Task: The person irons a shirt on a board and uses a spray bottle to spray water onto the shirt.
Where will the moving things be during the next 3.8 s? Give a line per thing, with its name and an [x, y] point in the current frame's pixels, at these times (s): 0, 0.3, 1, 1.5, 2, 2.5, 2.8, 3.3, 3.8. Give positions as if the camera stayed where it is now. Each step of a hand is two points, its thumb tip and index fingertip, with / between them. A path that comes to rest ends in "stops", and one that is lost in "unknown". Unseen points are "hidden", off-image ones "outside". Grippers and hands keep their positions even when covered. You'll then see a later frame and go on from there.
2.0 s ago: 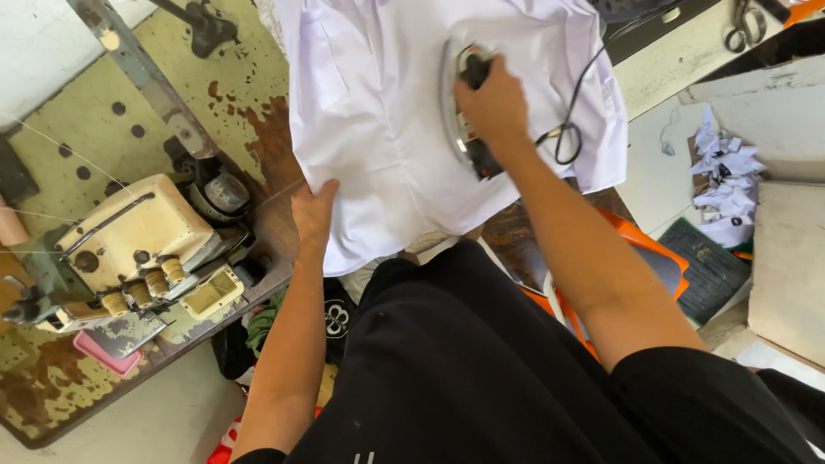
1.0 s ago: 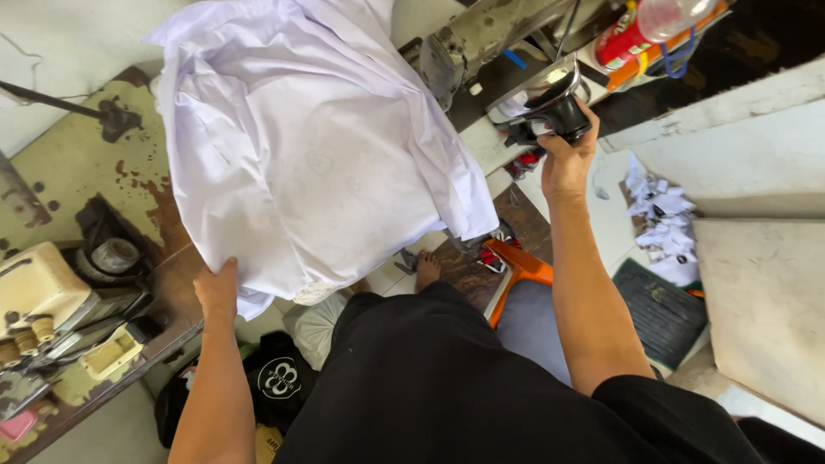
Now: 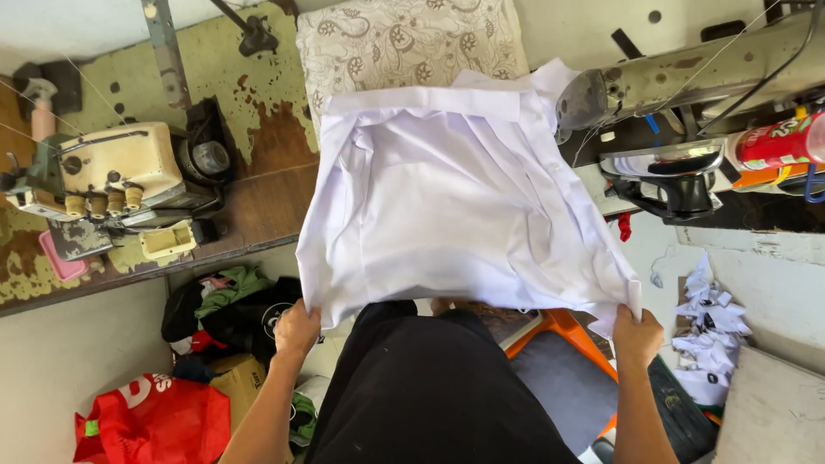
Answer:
white shirt: [451, 206] [439, 182] [439, 151] [442, 154] [428, 141] [440, 168] [434, 164] [394, 151] [428, 133]
black and chrome iron: [668, 178] [668, 178] [668, 178] [668, 178] [668, 178] [671, 173] [586, 247] [425, 159] [366, 156]
left hand: [318, 308]/[307, 311] [334, 194]/[323, 170] [379, 95]/[367, 69] [358, 129]/[345, 106] [356, 144]/[294, 97] [328, 169]/[326, 165] [333, 173]/[329, 176] [360, 129]/[325, 75] [345, 91]/[338, 71]
right hand: [618, 309]/[627, 312] [553, 251]/[583, 232] [454, 81]/[478, 68] [437, 106]/[466, 77] [468, 169]/[485, 147] [657, 191]/[684, 183] [575, 241]/[602, 233] [413, 139]/[435, 140] [351, 160]/[370, 140]

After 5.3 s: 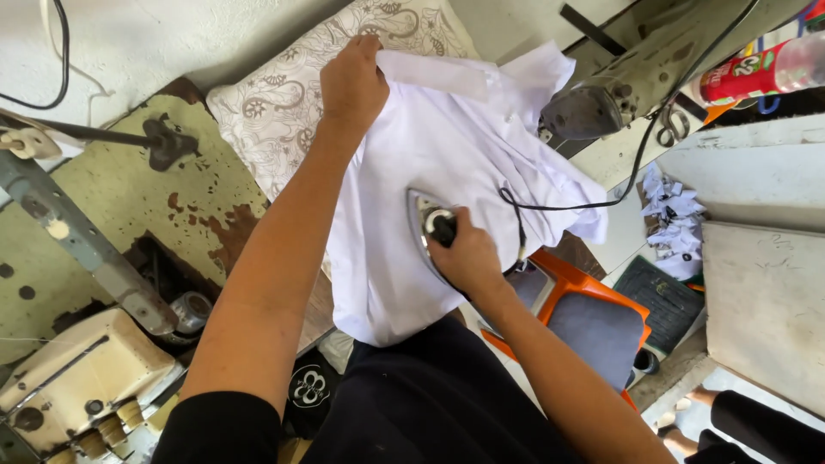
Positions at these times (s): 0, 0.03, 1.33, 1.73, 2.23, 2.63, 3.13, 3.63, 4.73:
white shirt: [445, 168] [443, 166] [415, 217] [412, 218] [400, 220] [401, 212] [403, 217] [407, 224] [418, 188]
black and chrome iron: [441, 235] [445, 231] [373, 150] [356, 167] [333, 168] [320, 175] [344, 167] [365, 167] [443, 113]
left hand: [367, 72]/[376, 56] [364, 68]/[374, 52] [336, 149]/[276, 142] [311, 161]/[264, 158] [268, 150]/[257, 145] [305, 189]/[277, 184] [280, 188]/[262, 180] [361, 93]/[353, 47] [431, 26]/[448, 27]
right hand: [428, 236]/[450, 217] [431, 232]/[456, 216] [357, 158]/[372, 123] [341, 186]/[351, 150] [322, 183]/[335, 147] [317, 192]/[320, 153] [329, 174]/[343, 139] [361, 173]/[378, 147] [427, 110]/[455, 112]

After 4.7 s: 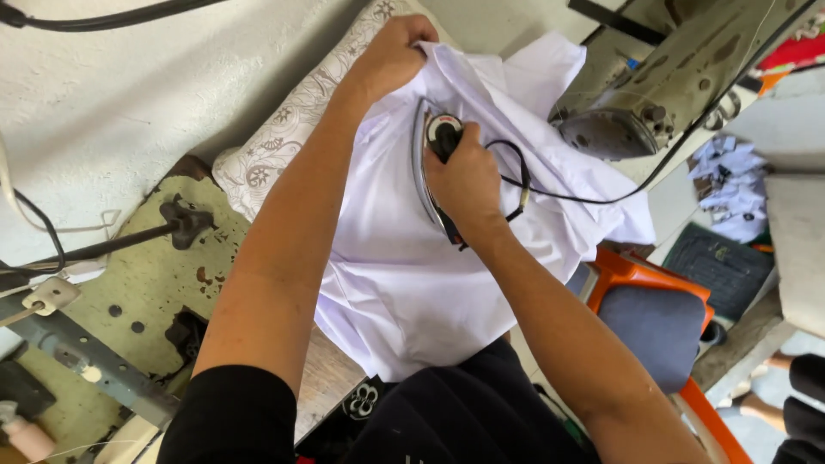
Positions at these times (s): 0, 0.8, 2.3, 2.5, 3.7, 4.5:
white shirt: [432, 232] [441, 246] [438, 259] [435, 241] [411, 214] [411, 214]
black and chrome iron: [445, 161] [403, 200] [349, 251] [353, 230] [493, 281] [743, 159]
left hand: [420, 56]/[439, 55] [320, 124]/[326, 116] [294, 182]/[259, 177] [305, 228]/[286, 220] [342, 379]/[318, 374] [444, 406]/[426, 399]
right hand: [429, 150]/[459, 145] [400, 212]/[415, 180] [343, 264]/[354, 222] [346, 240]/[361, 202] [492, 291]/[500, 248] [725, 178]/[778, 144]

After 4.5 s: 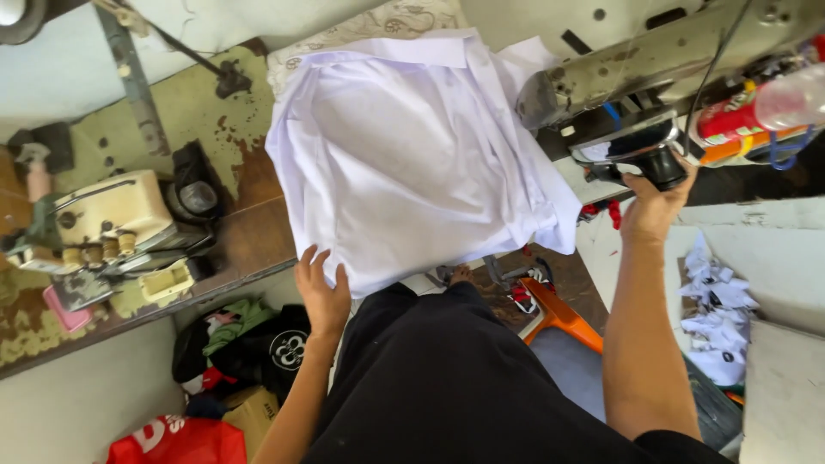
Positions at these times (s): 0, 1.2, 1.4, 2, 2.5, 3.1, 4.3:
white shirt: [412, 161] [431, 128] [460, 140] [418, 139] [519, 135] [428, 149] [453, 121]
left hand: [339, 266]/[328, 253] outside outside [332, 103]/[332, 114] outside [346, 105]/[341, 88] [385, 59]/[370, 19]
right hand: [627, 177]/[668, 156] [562, 144]/[581, 125] [467, 174]/[490, 168] [354, 260]/[352, 241] [516, 242]/[549, 220] [455, 234]/[457, 249] [578, 204]/[623, 210]

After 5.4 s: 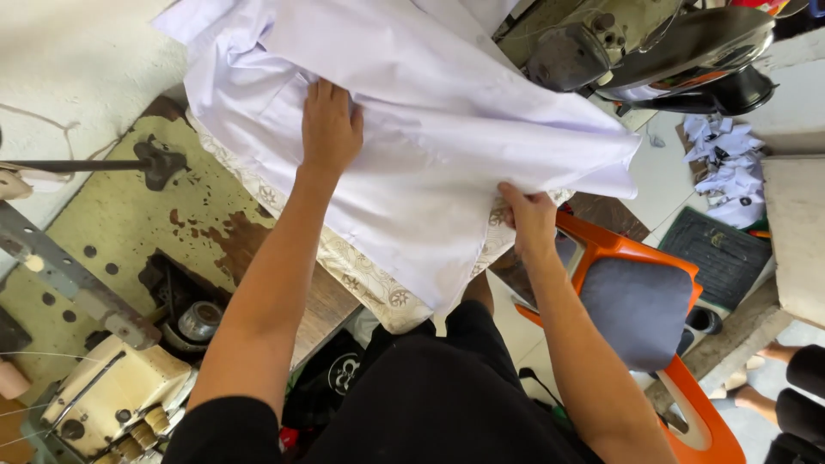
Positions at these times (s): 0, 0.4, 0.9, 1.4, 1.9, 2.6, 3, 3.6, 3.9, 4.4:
white shirt: [412, 135] [410, 127] [407, 123] [399, 137] [418, 119] stops
plastic water bottle with red label and cap: [761, 5] [761, 5] [761, 5] [761, 5] [761, 5] outside [754, 311] [544, 340] [447, 316] [366, 186]
left hand: [357, 108]/[345, 89] [363, 62]/[318, 30] [297, 81]/[249, 53] [217, 89]/[214, 91] [347, 141]/[322, 120] [425, 369]/[404, 358] [418, 359]/[403, 347] [393, 386]/[386, 379] [382, 392]/[378, 387] [368, 420]/[368, 412]
right hand: [500, 186]/[510, 208] [491, 186]/[505, 217] [499, 192]/[509, 187] [507, 177]/[509, 194] [610, 206]/[608, 213] outside [710, 269]/[722, 206] [499, 320]/[522, 265] [420, 309]/[444, 252] [320, 191]/[356, 150]

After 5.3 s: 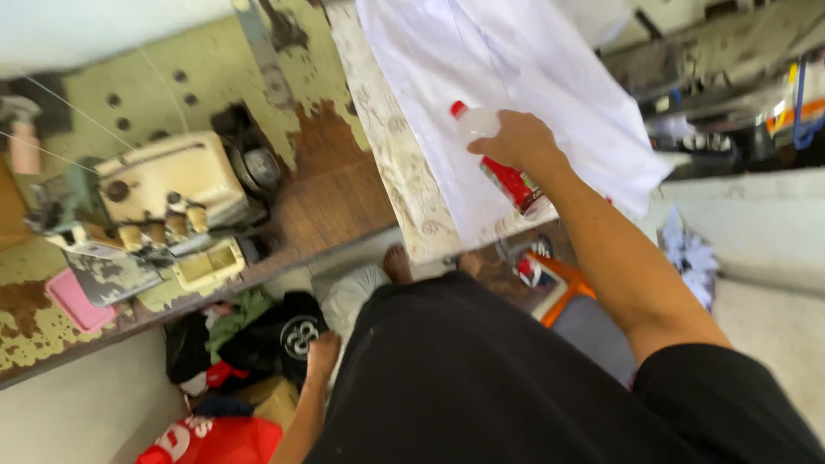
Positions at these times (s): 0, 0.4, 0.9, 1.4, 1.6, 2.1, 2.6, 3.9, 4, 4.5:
white shirt: [516, 97] [516, 97] [516, 97] [516, 97] [516, 97] [514, 113] [515, 120] stops
black and chrome iron: [696, 144] [696, 144] [696, 144] [696, 144] [696, 144] [696, 144] [696, 144] [479, 180] [462, 205] [450, 234]
plastic water bottle with red label and cap: [499, 157] [553, 295] [822, 195] [796, 113] [779, 113] stops
left hand: [336, 336]/[334, 336] [358, 306]/[350, 302] [469, 235]/[467, 223] [531, 224]/[506, 191] [483, 182]/[467, 159] [395, 67]/[380, 66] [419, 92]/[398, 89] [435, 242]/[417, 230] [431, 247]/[413, 237] [415, 264]/[410, 255]
right hand: [471, 147]/[498, 125] [532, 282]/[559, 251] outside outside [783, 179]/[816, 181] [555, 163]/[555, 170] [614, 186]/[611, 191] [466, 199]/[466, 167] [456, 221]/[447, 189] [451, 249]/[434, 222]

